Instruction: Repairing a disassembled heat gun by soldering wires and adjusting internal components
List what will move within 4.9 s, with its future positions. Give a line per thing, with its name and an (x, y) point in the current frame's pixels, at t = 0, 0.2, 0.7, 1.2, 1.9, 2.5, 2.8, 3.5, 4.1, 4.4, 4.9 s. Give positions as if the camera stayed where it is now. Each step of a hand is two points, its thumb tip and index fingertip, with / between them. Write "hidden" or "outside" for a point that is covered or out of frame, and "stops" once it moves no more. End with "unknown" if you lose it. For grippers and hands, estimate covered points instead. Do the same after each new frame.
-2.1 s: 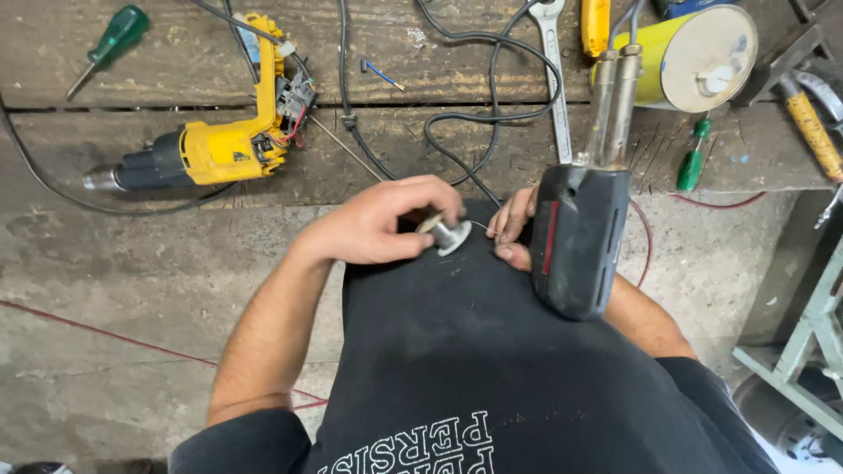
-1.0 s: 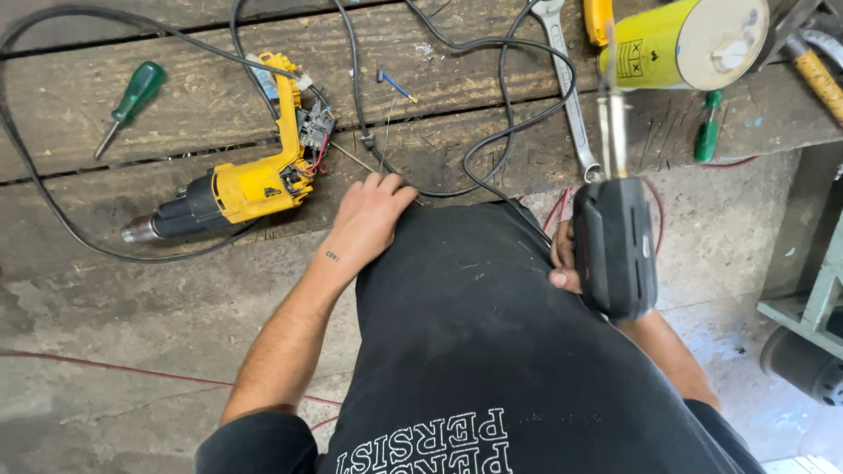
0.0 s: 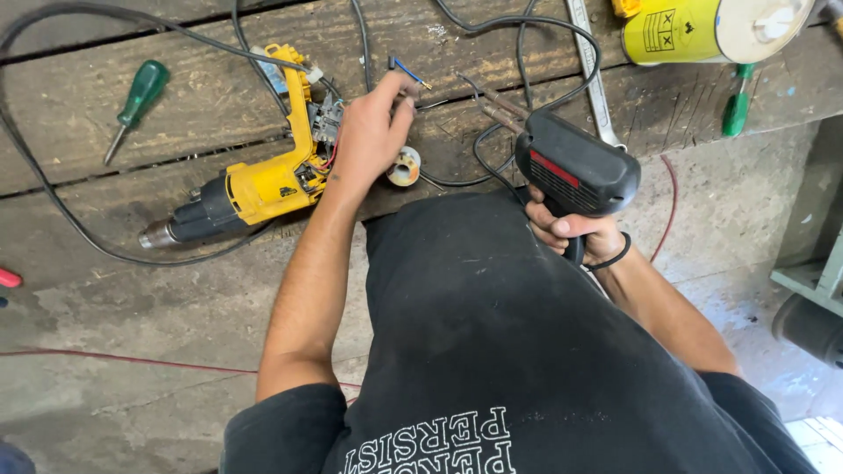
black soldering gun: (573, 165) (564, 164) (554, 164) (546, 159) (532, 155) stops
left hand: (407, 103)/(413, 94) (396, 84)/(402, 66) (413, 85)/(395, 90) (405, 88)/(407, 86) (404, 91)/(407, 88) (405, 84)/(406, 80) (407, 81)/(406, 80) (406, 85)/(402, 85) (410, 85)/(403, 86) (408, 82)/(403, 89) (412, 89)/(403, 80)
right hand: (558, 230)/(541, 201) (548, 229)/(534, 202) (537, 226)/(522, 202) (531, 221)/(515, 196) (521, 217)/(505, 192) (520, 216)/(506, 192) (521, 215)/(504, 192) (510, 219)/(500, 200) stops

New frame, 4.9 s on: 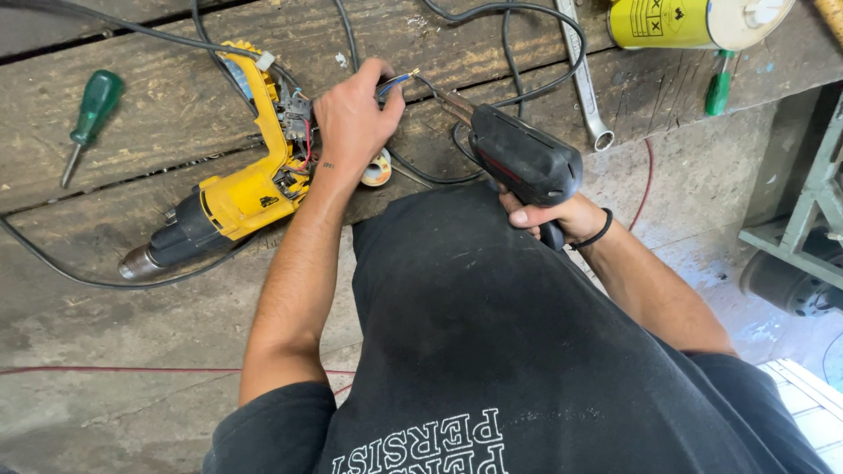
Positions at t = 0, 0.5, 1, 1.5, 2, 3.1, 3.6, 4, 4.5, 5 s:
black soldering gun: (524, 155) (524, 151) (524, 149) (503, 159) (501, 147) (508, 151) (505, 149) (502, 150) stops
left hand: (398, 86)/(387, 76) (384, 80)/(387, 75) (382, 81)/(380, 80) (371, 79)/(363, 96) (373, 75)/(369, 84) (377, 76)/(377, 80) (380, 77)/(383, 79) (386, 79)/(381, 83) (388, 80)/(382, 84) (391, 84)/(384, 86)
right hand: (513, 220)/(499, 198) (519, 213)/(503, 194) (517, 211)/(494, 187) (484, 221)/(478, 199) (485, 207)/(475, 189) (496, 209)/(481, 191) (491, 210)/(478, 192) (489, 215)/(477, 191) stops

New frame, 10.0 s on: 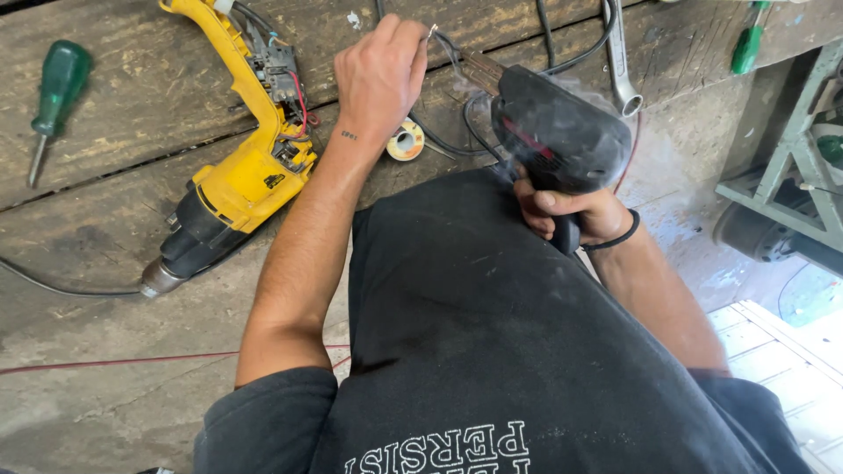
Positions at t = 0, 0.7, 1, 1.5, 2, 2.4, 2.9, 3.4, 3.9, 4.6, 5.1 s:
black soldering gun: (558, 130) (559, 131) (557, 131) (556, 132) (555, 131) (563, 129) (618, 192) (641, 194) (655, 184) (559, 199) (505, 193)
left hand: (423, 42)/(419, 39) (424, 40)/(417, 38) (423, 42)/(417, 39) (425, 39)/(418, 38) (423, 42)/(419, 37) (407, 61)/(410, 13) (394, 123)/(401, 108) (392, 142)/(402, 129) (385, 212)/(361, 196) (171, 356)/(165, 345) outside
right hand: (545, 202)/(522, 181) (541, 206)/(516, 175) (542, 206)/(516, 171) (540, 207)/(517, 177) (540, 206)/(518, 175) (550, 203)/(525, 172) (600, 265)/(568, 220) (623, 266)/(570, 214) (659, 258)/(594, 210) (570, 267)/(494, 216) (460, 238)/(471, 177)

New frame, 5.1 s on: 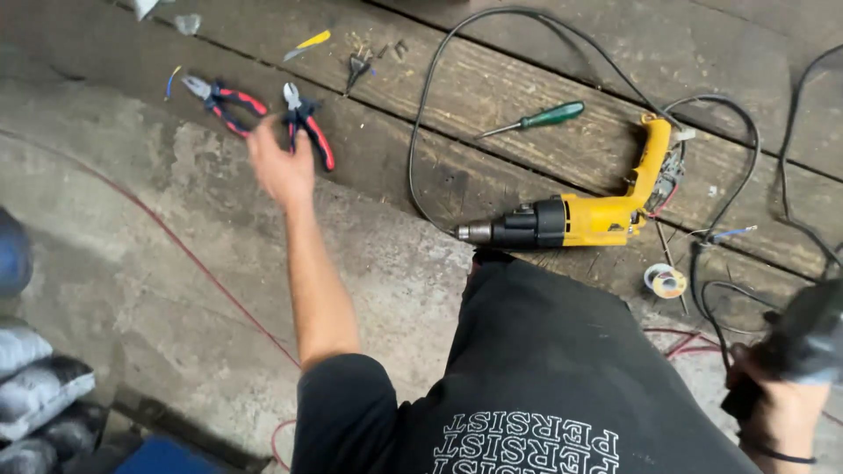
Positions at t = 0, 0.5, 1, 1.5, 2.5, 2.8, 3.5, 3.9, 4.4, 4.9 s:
black soldering gun: (801, 340) (740, 313) (773, 291) (752, 318) outside outside outside outside outside outside
short blue wire with terminal: hidden (290, 103) (298, 86) (305, 68) (777, 264) (774, 284) (771, 284) (776, 288) (771, 293) (775, 272)
red and navy side cutters: (306, 122) (311, 138) (330, 141) (330, 141) hidden hidden hidden hidden hidden hidden
left hand: (300, 134)/(278, 117) (327, 158)/(293, 132) (312, 84)/(303, 107) (310, 83)/(306, 83) (754, 263)/(757, 252) (760, 283)/(758, 275) (752, 280)/(738, 275) (753, 288)/(749, 281) (741, 284)/(743, 283) (732, 282)/(742, 274)
right hand: (733, 349)/(764, 318) (683, 334)/(693, 314) (670, 299)/(686, 260) (638, 287)/(653, 251) outside/(833, 414) outside outside outside outside outside

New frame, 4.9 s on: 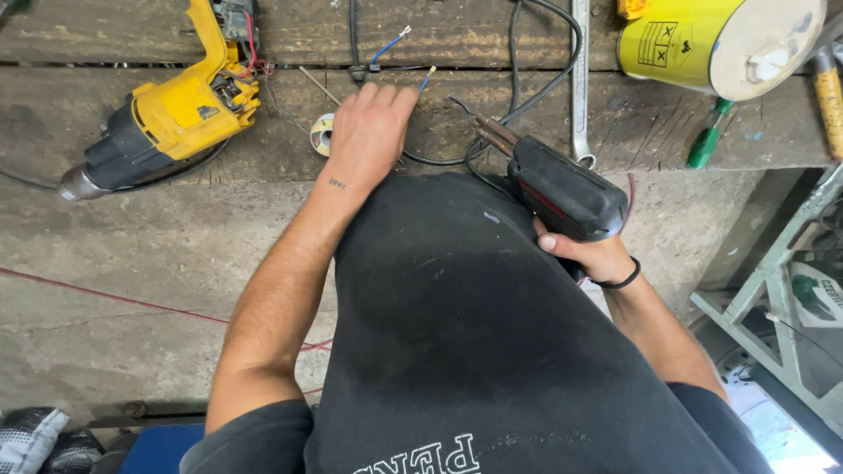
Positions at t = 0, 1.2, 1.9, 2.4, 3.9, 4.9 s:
short blue wire with terminal: (425, 82) (436, 101) (437, 106) (437, 108) stops
left hand: (402, 111)/(409, 95) (420, 109)/(416, 103) (426, 116)/(410, 116) (431, 119)/(413, 120) (354, 137)/(335, 116) (412, 102)/(404, 100)
right hand: (541, 239)/(544, 231) (537, 237)/(536, 223) (534, 242)/(540, 235) (532, 239)/(538, 233) (517, 236)/(528, 194) (533, 241)/(534, 198)

